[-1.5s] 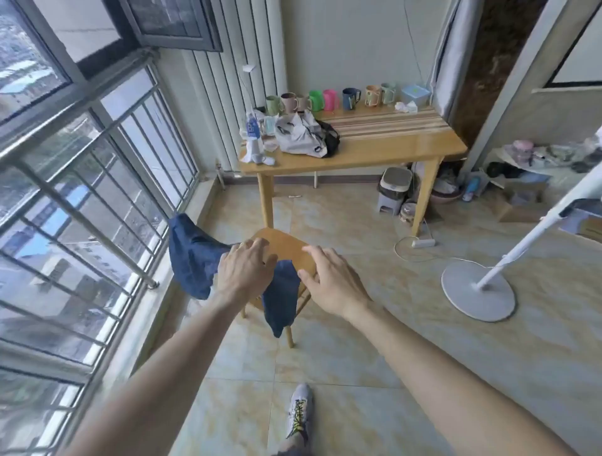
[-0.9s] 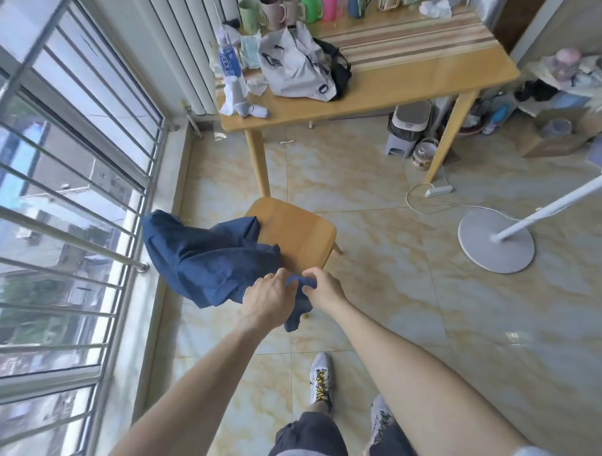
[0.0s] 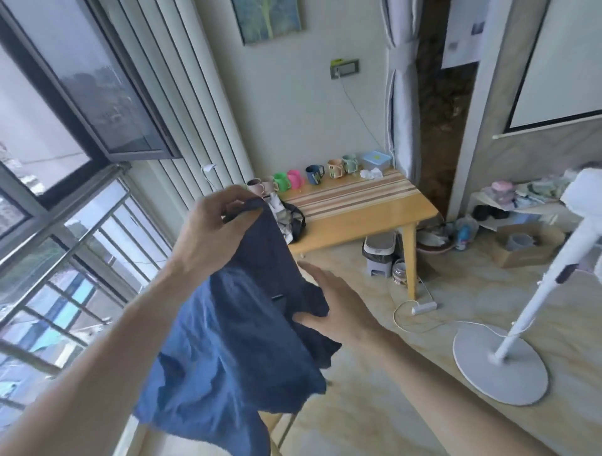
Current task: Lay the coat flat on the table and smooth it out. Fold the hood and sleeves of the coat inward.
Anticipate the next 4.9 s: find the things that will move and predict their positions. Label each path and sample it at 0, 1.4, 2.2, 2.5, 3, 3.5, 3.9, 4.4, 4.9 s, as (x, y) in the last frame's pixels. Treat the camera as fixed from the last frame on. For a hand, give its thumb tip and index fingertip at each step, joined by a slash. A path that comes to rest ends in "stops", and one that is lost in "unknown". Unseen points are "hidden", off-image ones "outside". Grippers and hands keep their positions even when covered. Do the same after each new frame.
blue hooded jacket: (240, 343) (333, 183) (321, 180) (327, 195) (331, 208) (333, 211) (338, 220) (339, 200) (336, 188)
left hand: (255, 208)/(262, 205) (270, 178)/(281, 158) (272, 163)/(275, 157) (283, 182)/(283, 179) (315, 238)/(312, 231) (314, 248)/(316, 246) (327, 250)/(325, 252) (339, 183)/(333, 187) (330, 173)/(331, 175)
right hand: (296, 314)/(297, 264) (380, 95)/(375, 84) (321, 126)/(322, 114) (330, 158)/(326, 150) (356, 228)/(356, 218) (383, 241)/(374, 234) (388, 245)/(379, 235) (356, 180)/(358, 173) (347, 169)/(344, 164)

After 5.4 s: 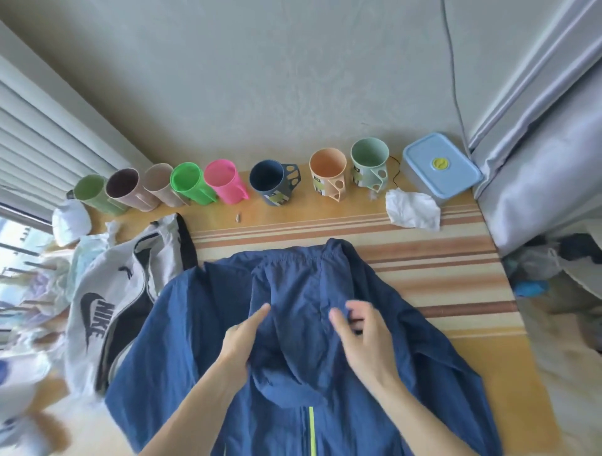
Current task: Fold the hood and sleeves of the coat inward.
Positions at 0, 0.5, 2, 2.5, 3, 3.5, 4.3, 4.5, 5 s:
blue hooded jacket: (296, 367) (288, 372) (293, 373) (297, 364) (307, 351) (296, 376) (285, 376) (281, 373) (294, 364)
left hand: (277, 310)/(276, 321) (227, 294)/(238, 301) (356, 382)/(348, 340) (399, 362)/(398, 325) (436, 361)/(453, 327) (317, 293)/(329, 294) (251, 310)/(237, 322) (236, 338)/(231, 336) (284, 325)/(269, 298)
right hand: (333, 312)/(342, 309) (345, 287)/(353, 295) (528, 317)/(518, 304) (507, 351)/(516, 335) (534, 330)/(527, 318) (362, 362)/(344, 348) (389, 311)/(379, 305) (416, 302)/(403, 293) (329, 326)/(337, 293)

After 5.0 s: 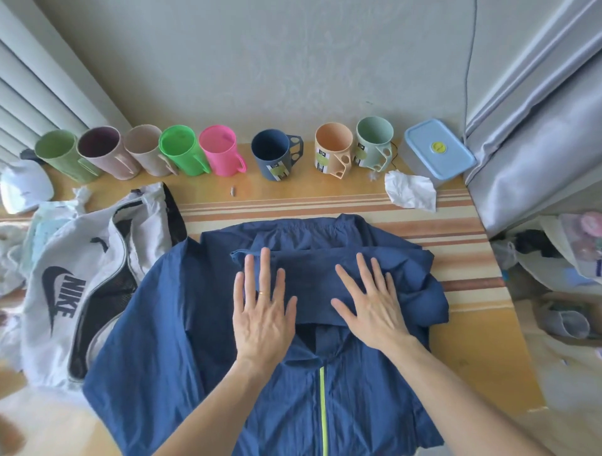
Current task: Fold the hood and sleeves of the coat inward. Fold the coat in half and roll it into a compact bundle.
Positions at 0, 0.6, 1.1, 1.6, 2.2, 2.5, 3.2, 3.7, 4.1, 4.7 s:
blue hooded jacket: (301, 338) (285, 347) (296, 351) (293, 368) (314, 332) (315, 328) (320, 339) (316, 348) (315, 351) (332, 400)
left hand: (291, 298)/(275, 270) (254, 318)/(244, 293) (120, 381)/(100, 351) (174, 341)/(167, 340) (257, 302)/(250, 274) (255, 305)/(245, 273) (292, 316)/(284, 283) (270, 376)/(260, 341) outside/(191, 439) outside
right hand: (337, 300)/(343, 267) (308, 317)/(316, 281) (177, 403)/(174, 356) (267, 288)/(251, 287) (394, 319)/(409, 296) (433, 263)/(432, 254) (345, 321)/(348, 282) (365, 386)/(371, 342) outside/(419, 438) outside

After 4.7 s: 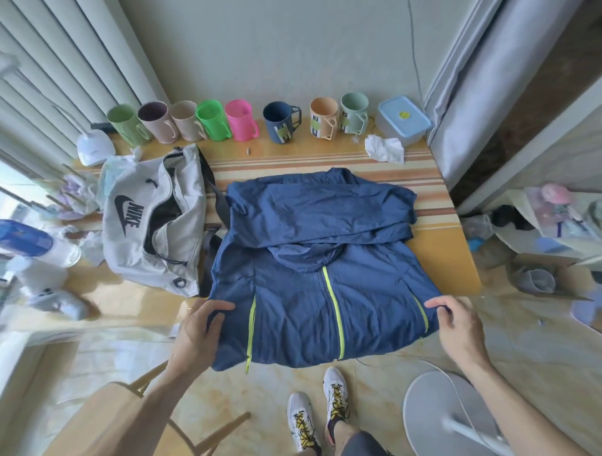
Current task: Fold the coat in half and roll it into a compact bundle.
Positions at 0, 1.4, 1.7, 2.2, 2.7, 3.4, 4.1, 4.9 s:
blue hooded jacket: (320, 268) (315, 215) (313, 217) (320, 211) (317, 234) (322, 226) (357, 209) (369, 233)
left hand: (216, 316)/(231, 309) (236, 146)/(225, 154) (245, 212)/(228, 223) (222, 206)/(224, 210) (278, 219)/(283, 214) (242, 260)/(217, 269) (345, 187)/(336, 189) (351, 222)/(352, 208)
right hand: (445, 314)/(429, 308) (397, 154)/(399, 151) (388, 205)/(397, 204) (428, 204)/(425, 205) (359, 223)/(360, 228) (308, 214)/(315, 191) (365, 180)/(353, 182) (377, 227)/(377, 210)

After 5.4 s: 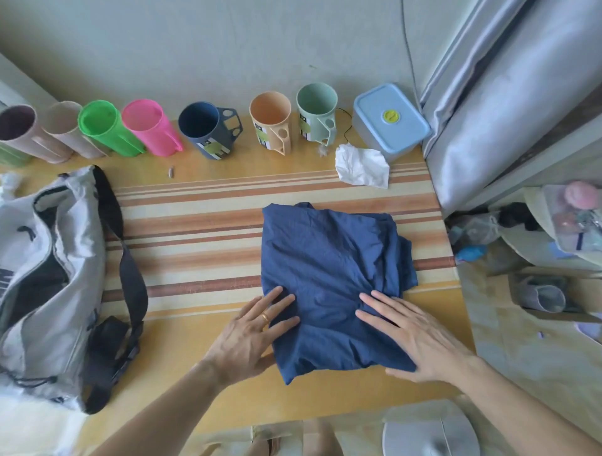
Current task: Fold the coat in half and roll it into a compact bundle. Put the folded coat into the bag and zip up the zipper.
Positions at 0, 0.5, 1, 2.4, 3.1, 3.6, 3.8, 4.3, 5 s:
blue hooded jacket: (334, 287) (325, 246) (328, 237) (296, 257) outside outside outside outside hidden
white Nike bag: (47, 287) (47, 287) (47, 287) (47, 287) (61, 294) (56, 304) (39, 300) (62, 293) (26, 295)
left hand: (283, 349)/(297, 319) (274, 244)/(268, 275) (291, 244)/(268, 234) (309, 255)/(301, 252) outside outside outside outside outside
right hand: (385, 368)/(361, 308) (363, 238)/(383, 224) (317, 258)/(316, 236) (321, 257)/(319, 231) (8, 279)/(10, 239) outside outside (46, 335)/(32, 274) outside

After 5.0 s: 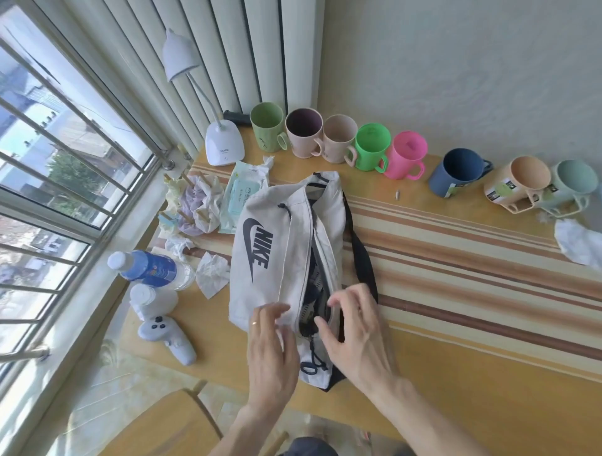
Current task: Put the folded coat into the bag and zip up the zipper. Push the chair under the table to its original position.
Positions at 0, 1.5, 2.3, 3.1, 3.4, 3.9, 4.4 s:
white Nike bag: (290, 268) (288, 275) (287, 294) stops
wooden chair: (165, 428) (165, 428) (165, 428) outside outside outside outside
left hand: (284, 324)/(290, 309) (282, 356)/(287, 320) outside outside outside outside outside
right hand: (318, 319)/(331, 306) (327, 189)/(322, 188) outside outside outside outside outside

